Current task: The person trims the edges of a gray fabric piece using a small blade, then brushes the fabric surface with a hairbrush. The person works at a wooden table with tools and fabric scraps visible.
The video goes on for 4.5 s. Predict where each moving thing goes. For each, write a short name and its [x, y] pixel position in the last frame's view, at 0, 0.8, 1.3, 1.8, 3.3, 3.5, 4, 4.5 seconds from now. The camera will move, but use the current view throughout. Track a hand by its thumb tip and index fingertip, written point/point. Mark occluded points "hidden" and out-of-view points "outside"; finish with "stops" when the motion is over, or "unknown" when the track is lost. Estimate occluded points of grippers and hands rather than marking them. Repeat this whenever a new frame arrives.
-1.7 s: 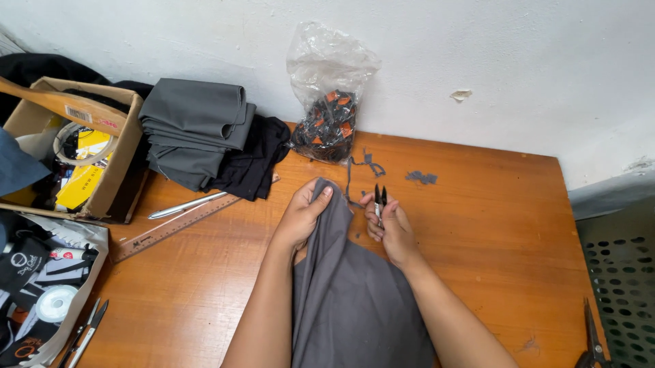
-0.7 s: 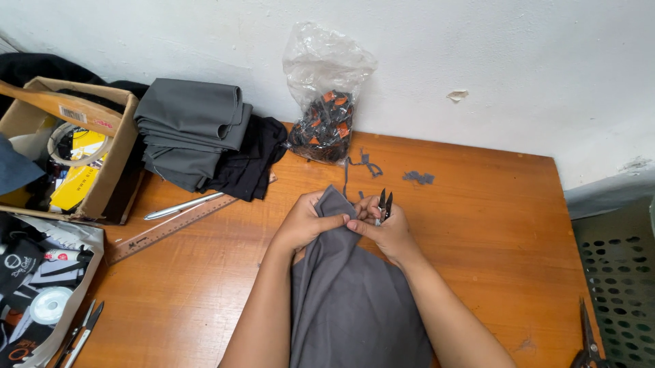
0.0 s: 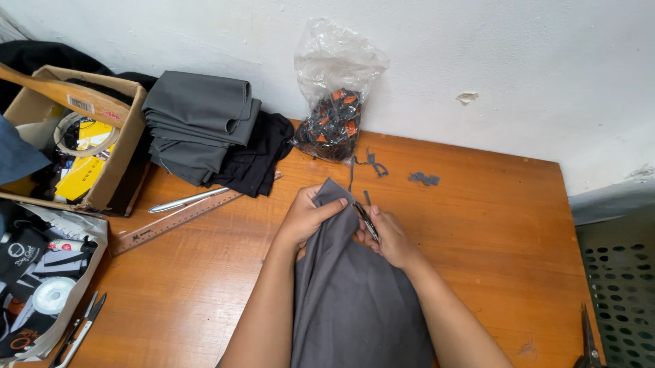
left hand: [348, 203]/[346, 200] [348, 210]/[341, 194] [350, 212]/[345, 191] [348, 212]/[346, 183] [349, 214]/[347, 185] [350, 214]/[347, 185] [350, 216]/[348, 186] [347, 210]/[344, 181]

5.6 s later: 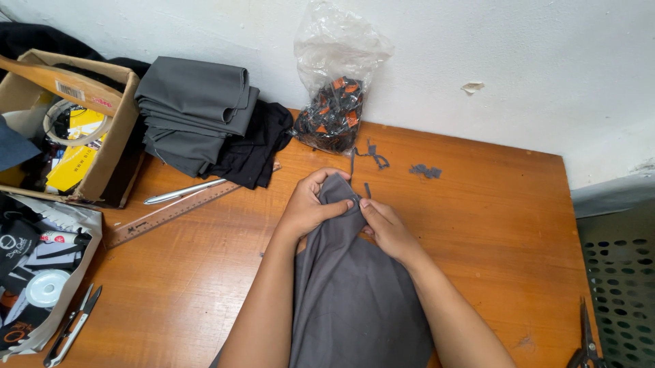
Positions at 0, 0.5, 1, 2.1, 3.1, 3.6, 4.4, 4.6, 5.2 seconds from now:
left hand: [351, 205]/[349, 176] [350, 205]/[349, 177] [349, 204]/[349, 176] [352, 204]/[347, 174] [351, 202]/[345, 172] [352, 202]/[345, 171] [350, 199]/[341, 162] stops

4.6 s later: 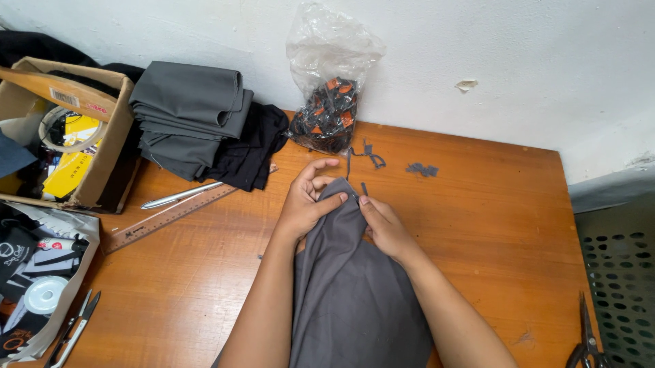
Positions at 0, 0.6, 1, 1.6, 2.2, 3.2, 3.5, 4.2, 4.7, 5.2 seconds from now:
right hand: [362, 198]/[352, 217] [363, 198]/[349, 216] [358, 195]/[341, 208] [359, 190]/[341, 207] [360, 191]/[340, 205] [364, 196]/[346, 210] stops

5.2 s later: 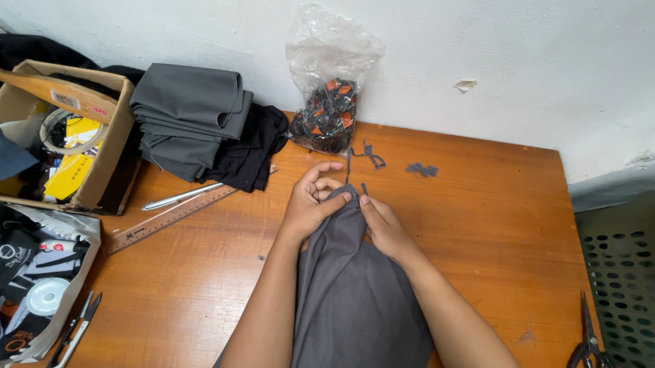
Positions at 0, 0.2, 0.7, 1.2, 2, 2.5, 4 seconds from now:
left hand: [350, 199]/[342, 168] [350, 201]/[342, 169] [351, 202]/[343, 169] [353, 204]/[346, 170] [347, 200]/[346, 188] [347, 201]/[349, 197] [349, 201]/[351, 196]

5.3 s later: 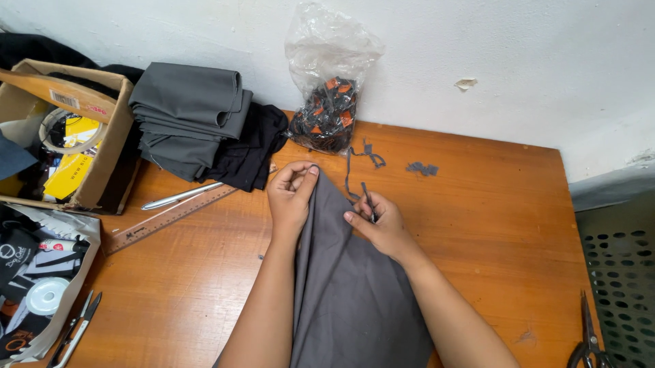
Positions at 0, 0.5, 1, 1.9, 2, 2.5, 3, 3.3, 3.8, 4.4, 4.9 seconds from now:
gray fabric piece: [348, 286] [346, 283] [341, 282] [280, 328] [275, 335] [298, 338] [287, 341] [285, 332] [281, 333] [293, 331] [291, 322]
small black and silver thread snips: [370, 209] [385, 200] [396, 198] [429, 334] [431, 345] [457, 324] outside outside outside [474, 351] [490, 363]
left hand: [310, 167]/[310, 165] [302, 167]/[301, 164] [286, 165]/[287, 165] [155, 240]/[154, 236] [131, 247]/[132, 244] [152, 253]/[151, 253] [291, 339]/[273, 291] [286, 335]/[268, 283] [280, 334]/[260, 283] [272, 316]/[246, 272] [270, 293]/[248, 248]
right hand: [347, 213]/[368, 216] [357, 205]/[381, 210] [380, 197]/[388, 207] [412, 345]/[426, 351] [410, 356]/outside [442, 320]/[457, 351] outside outside outside [462, 366]/[476, 342] [407, 346]/[402, 307]

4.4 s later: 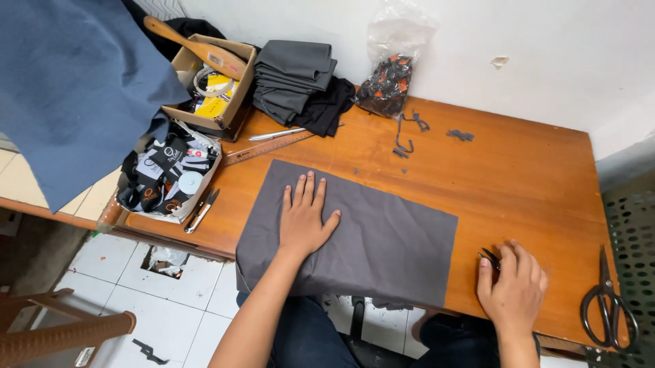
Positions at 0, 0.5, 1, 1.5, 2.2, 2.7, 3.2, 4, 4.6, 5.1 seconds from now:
small black and silver thread snips: [494, 262] [506, 271] [506, 271] [506, 271] [506, 271] [506, 271] [506, 271] [506, 271] [506, 271] hidden
wooden hairbrush: [207, 53] [207, 53] [207, 53] [206, 51] [253, 36] [368, 254] [424, 171] [354, 186] [387, 144] [469, 197]
left hand: [338, 211]/[322, 179] [339, 193]/[325, 164] [279, 124]/[272, 115] [221, 54]/[196, 68] [247, 64]/[235, 58] [328, 231]/[326, 213] [336, 239]/[306, 200] [337, 246]/[284, 205] [345, 258]/[289, 214] [351, 270]/[289, 213]
right hand: [483, 262]/[496, 248] [439, 243]/[437, 219] [471, 244]/[470, 221] [473, 231]/[474, 213] [477, 245]/[511, 224] [391, 270]/[383, 246] [434, 205]/[437, 183] [378, 198]/[376, 195] [391, 169]/[396, 159] [476, 230]/[484, 223]

